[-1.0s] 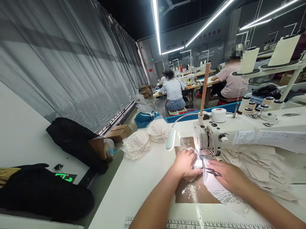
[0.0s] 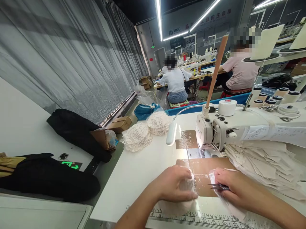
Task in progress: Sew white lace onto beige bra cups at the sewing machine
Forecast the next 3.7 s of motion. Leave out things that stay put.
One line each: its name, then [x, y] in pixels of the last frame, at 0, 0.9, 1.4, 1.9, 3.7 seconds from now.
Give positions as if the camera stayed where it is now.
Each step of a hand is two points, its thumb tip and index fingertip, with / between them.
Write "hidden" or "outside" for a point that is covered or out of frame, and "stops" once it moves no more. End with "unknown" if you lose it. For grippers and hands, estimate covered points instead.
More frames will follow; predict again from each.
black thread snips: [219, 187] [204, 176] [206, 177] [198, 172] [185, 179]
beige bra cup with white lace: [186, 191] [188, 197] [185, 192] [187, 192] [141, 186]
beige bra cup with white lace: [229, 197] [235, 183] [235, 183] [235, 183] [167, 192]
left hand: [196, 194]/[191, 181] [194, 181]/[190, 182] [191, 172]/[190, 179] [190, 173]/[192, 180] [142, 173]/[144, 165]
right hand: [222, 189]/[224, 194] [196, 176]/[198, 182] [200, 178]/[195, 172] [196, 170]/[192, 172] [174, 177]/[174, 182]

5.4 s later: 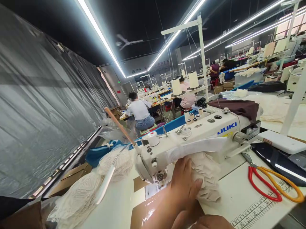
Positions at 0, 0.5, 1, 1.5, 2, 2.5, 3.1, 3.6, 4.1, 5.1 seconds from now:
left hand: [199, 183]/[192, 161] [205, 166]/[195, 150] [194, 162]/[196, 153] [161, 227]/[161, 225] outside outside outside outside outside outside

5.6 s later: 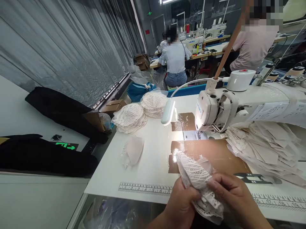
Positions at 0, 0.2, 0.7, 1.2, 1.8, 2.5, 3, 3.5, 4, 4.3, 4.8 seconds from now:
beige bra cup with white lace: [200, 185] [201, 184] [203, 183] [205, 176] [197, 199] [198, 198] [202, 200] [208, 202] [207, 214] [206, 206] [174, 130]
left hand: [209, 195]/[208, 174] [210, 191]/[206, 176] [198, 191]/[200, 182] [218, 208]/[209, 212] [201, 211]/[205, 203] [194, 198]/[194, 175] [198, 183]/[196, 195] [184, 198]/[179, 202] [210, 211]/[204, 190] [208, 190]/[201, 192] [178, 138]/[177, 147]
right hand: [208, 179]/[211, 191] [216, 174]/[216, 187] [219, 177]/[213, 177] unknown

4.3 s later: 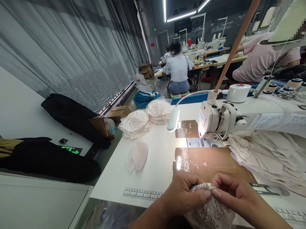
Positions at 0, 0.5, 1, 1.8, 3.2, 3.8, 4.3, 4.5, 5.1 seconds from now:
beige bra cup with white lace: [138, 157] [138, 157] [138, 157] [138, 157] [137, 162] [184, 208] [191, 208] [194, 208] [201, 208]
beige bra cup with white lace: [210, 207] [180, 136] [196, 148] [194, 142] [172, 159] [172, 159] [161, 158] [151, 160] [151, 160]
left hand: [213, 196]/[206, 198] [182, 144]/[181, 153] [213, 172]/[204, 174] [199, 147]/[203, 146] [138, 173]/[132, 157] [179, 199]/[172, 211] [171, 172]/[168, 158] [174, 189]/[168, 159] outside/[202, 183]
right hand: [207, 190]/[218, 198] [220, 161]/[215, 164] [212, 162]/[207, 164] [218, 154]/[203, 147] [212, 157]/[202, 153] [189, 214]/[181, 172] unknown

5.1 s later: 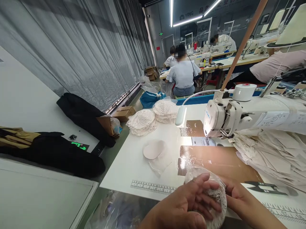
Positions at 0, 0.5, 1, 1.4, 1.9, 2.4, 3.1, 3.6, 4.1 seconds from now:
beige bra cup with white lace: [207, 196] [206, 190] [198, 174] [205, 186] [207, 181] [213, 180] [205, 173] [206, 190] [210, 191]
left hand: [199, 228]/[207, 174] [199, 192]/[205, 186] [191, 180]/[195, 169] [201, 192]/[207, 183] [204, 186]/[211, 179] [201, 183]/[207, 170] [214, 204]/[216, 191] [208, 199]/[203, 186] [208, 188]/[201, 193]
right hand: [210, 191]/[212, 199] [212, 180]/[209, 176] [227, 181]/[223, 168] [210, 186]/[209, 179] [216, 176]/[218, 187] [217, 173]/[216, 181] [217, 170]/[214, 172] [207, 184]/[206, 191] [207, 177]/[212, 189]

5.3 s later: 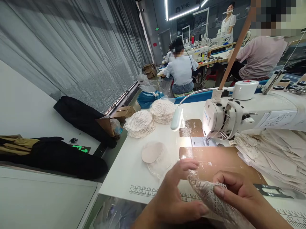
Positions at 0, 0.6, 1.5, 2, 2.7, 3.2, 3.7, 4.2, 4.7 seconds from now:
beige bra cup with white lace: [214, 199] [214, 194] [198, 148] [199, 148] [196, 143] [201, 155] [209, 174] [205, 169] [201, 159]
left hand: [201, 201]/[196, 170] [213, 179]/[205, 184] [214, 160]/[211, 163] [208, 151]/[210, 149] [203, 145]/[207, 141] [199, 166]/[210, 165] [209, 164]/[213, 157] [202, 158]/[209, 147] [199, 154]/[206, 150]
right hand: [214, 184]/[219, 196] [214, 174]/[218, 184] [220, 159]/[214, 162] [224, 156]/[209, 150] [224, 158]/[207, 149] [220, 155]/[209, 153] [220, 156]/[208, 151] [222, 154]/[208, 149] [222, 155]/[210, 154]

